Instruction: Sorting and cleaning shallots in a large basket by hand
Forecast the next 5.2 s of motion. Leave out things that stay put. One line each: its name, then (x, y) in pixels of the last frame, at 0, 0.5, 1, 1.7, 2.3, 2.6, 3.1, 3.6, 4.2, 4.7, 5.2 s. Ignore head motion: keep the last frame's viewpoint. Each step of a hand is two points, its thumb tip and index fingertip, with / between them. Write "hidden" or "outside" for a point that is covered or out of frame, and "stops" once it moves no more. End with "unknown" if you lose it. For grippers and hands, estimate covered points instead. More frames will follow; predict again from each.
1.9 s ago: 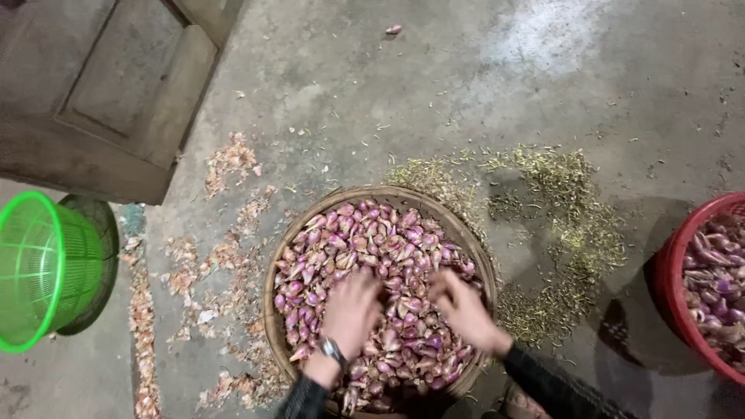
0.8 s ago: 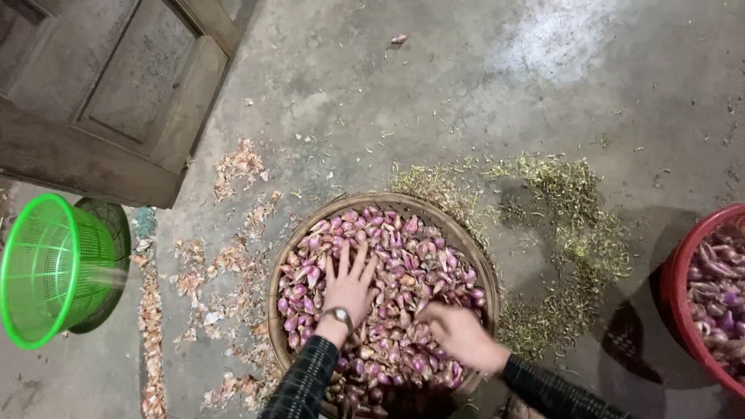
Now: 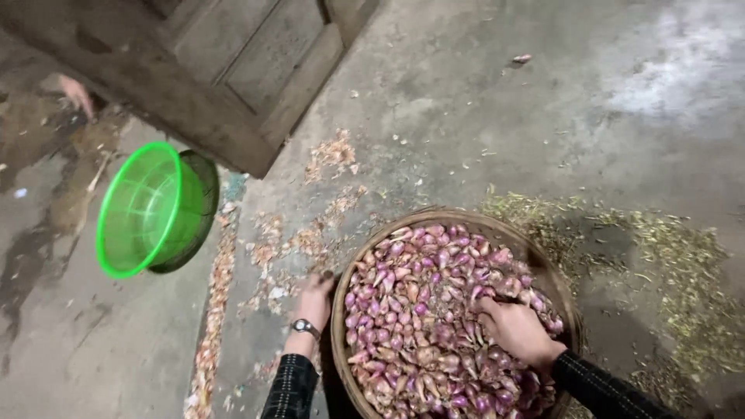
handful of purple shallots: hidden hidden hidden hidden (511, 372) (498, 375) (495, 376) hidden hidden (525, 368) (521, 382)
left hand: (322, 289)/(336, 275) (328, 317)/(352, 306) (420, 299)/(416, 265) (456, 393)/(468, 370) (471, 355)/(466, 322) (410, 294)/(419, 281) (446, 330)/(449, 319) (488, 300)/(499, 269) (462, 371)/(465, 359) (434, 261)/(441, 238) (414, 286)/(426, 260)
right hand: (487, 317)/(486, 309) (455, 327)/(436, 332) (467, 338)/(483, 359) (471, 312)/(470, 323) (493, 354)/(474, 348) (482, 351)/(465, 348) (481, 346)/(458, 338) (490, 355)/(479, 345) (501, 276)/(510, 272) (503, 331)/(488, 335) (494, 346)/(489, 365)

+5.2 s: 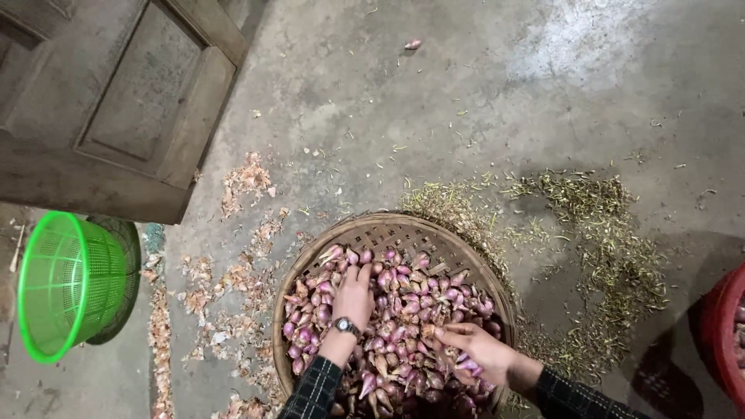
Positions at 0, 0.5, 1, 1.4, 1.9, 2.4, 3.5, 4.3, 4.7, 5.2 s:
handful of purple shallots: (468, 364) (471, 372) (454, 378) (479, 391) (468, 389) (489, 401) (487, 405) hidden hidden hidden
left hand: (359, 290)/(367, 262) (368, 295)/(374, 284) (417, 343)/(418, 332) (406, 311)/(407, 301) (430, 360)/(430, 343) (431, 312)/(440, 300) (452, 361)/(457, 335) (379, 298)/(382, 290) (397, 310)/(401, 302) (389, 319)/(394, 318)
right hand: (439, 335)/(437, 354) (448, 351)/(437, 346) (446, 334)/(417, 347) (455, 359)/(460, 380) (449, 361)/(431, 358) (467, 376)/(466, 381) (472, 378)/(458, 358) unknown

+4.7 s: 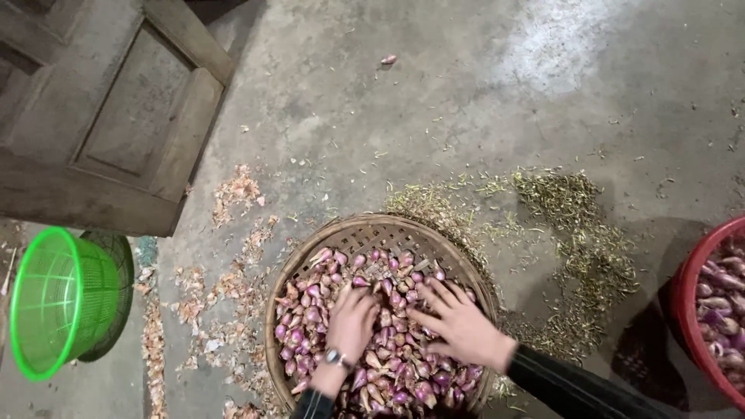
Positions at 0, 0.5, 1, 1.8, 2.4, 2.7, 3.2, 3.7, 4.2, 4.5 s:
left hand: (374, 306)/(378, 298) (367, 315)/(373, 314) (325, 286)/(333, 250) (349, 315)/(322, 292) (304, 296)/(307, 287) (324, 335)/(327, 329) (404, 349)/(402, 321) (361, 335)/(368, 321) (354, 356)/(356, 334) outside/(397, 380)
right hand: (426, 346)/(413, 304) (420, 321)/(427, 321) (416, 334)/(414, 342) (439, 348)/(444, 375) (438, 365)/(442, 386) (427, 386)/(416, 385) (428, 367)/(424, 361) (412, 360)/(409, 342) (417, 390)/(408, 367) (475, 315)/(473, 293)

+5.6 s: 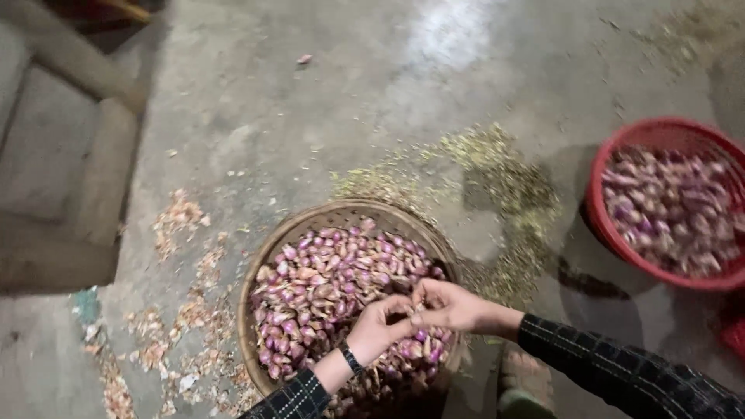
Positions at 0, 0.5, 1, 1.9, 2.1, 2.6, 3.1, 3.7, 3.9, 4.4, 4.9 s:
small bunch of shallots: hidden hidden hidden hidden (454, 311) (440, 317) (438, 324) hidden hidden hidden hidden
left hand: (416, 324)/(416, 308) (426, 318)/(435, 287) (372, 328)/(372, 304) (406, 296)/(410, 286) (406, 300)/(408, 295) (394, 312)/(403, 300) (398, 321)/(406, 307) (358, 326)/(362, 321) (349, 322)/(348, 323) (334, 345)/(341, 326) (399, 281)/(391, 252)
right hand: (416, 319)/(415, 309) (685, 212)/(677, 208) (478, 306)/(469, 310) (448, 329)/(439, 329) (448, 294)/(442, 296) (439, 301)/(422, 307) (435, 299)/(423, 312) (489, 290)/(477, 271) (427, 319)/(412, 314) (421, 315)/(413, 311) (525, 258)/(519, 259)

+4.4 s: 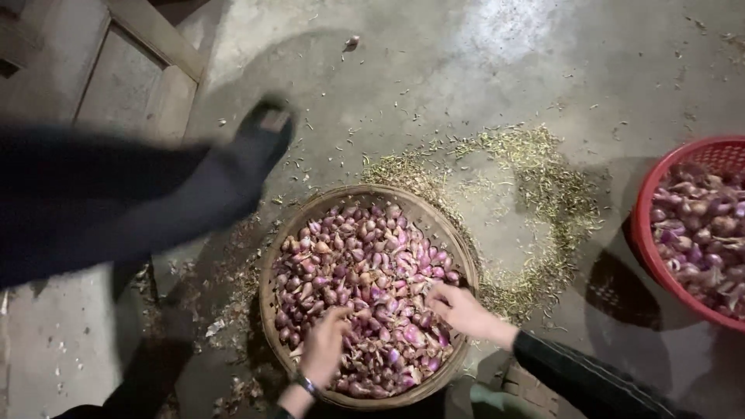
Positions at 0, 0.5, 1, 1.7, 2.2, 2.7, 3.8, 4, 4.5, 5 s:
left hand: (344, 326)/(352, 309) (413, 272)/(409, 242) (400, 370)/(388, 332) (356, 265)/(354, 245) (364, 327)/(364, 317) (312, 313)/(302, 283) (299, 307)/(304, 306) (289, 328)/(301, 326) (355, 323)/(354, 323) (369, 333)/(366, 319)
right hand: (434, 309)/(426, 304) (553, 265)/(546, 265) (442, 328)/(434, 289) (402, 277)/(395, 266) (342, 289)/(328, 252) (374, 265)/(383, 266) (364, 322)/(340, 294) (375, 325)/(352, 303) (378, 288)/(369, 265) (381, 333)/(374, 315)

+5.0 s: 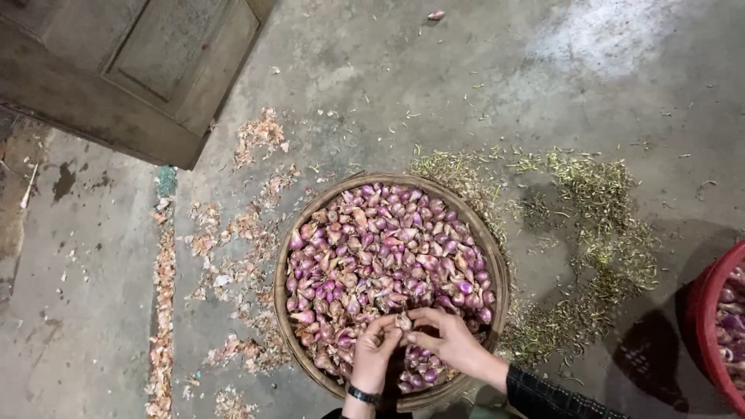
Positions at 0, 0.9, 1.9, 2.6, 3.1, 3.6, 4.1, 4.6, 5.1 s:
shallot with loose papery skin: (403, 322) (432, 325) (459, 316) (466, 310) hidden hidden hidden hidden hidden
left hand: (399, 333)/(399, 318) (430, 336)/(428, 322) (364, 295)/(367, 285) (401, 315)/(402, 289) (454, 351)/(446, 313) unknown
right hand: (414, 339)/(408, 316) (434, 333)/(426, 317) (470, 319)/(453, 302) (471, 313)/(454, 311) (473, 311)/(469, 317) (491, 314)/(483, 312) (619, 287)/(613, 277) (579, 293)/(574, 265) (432, 272)/(419, 265)

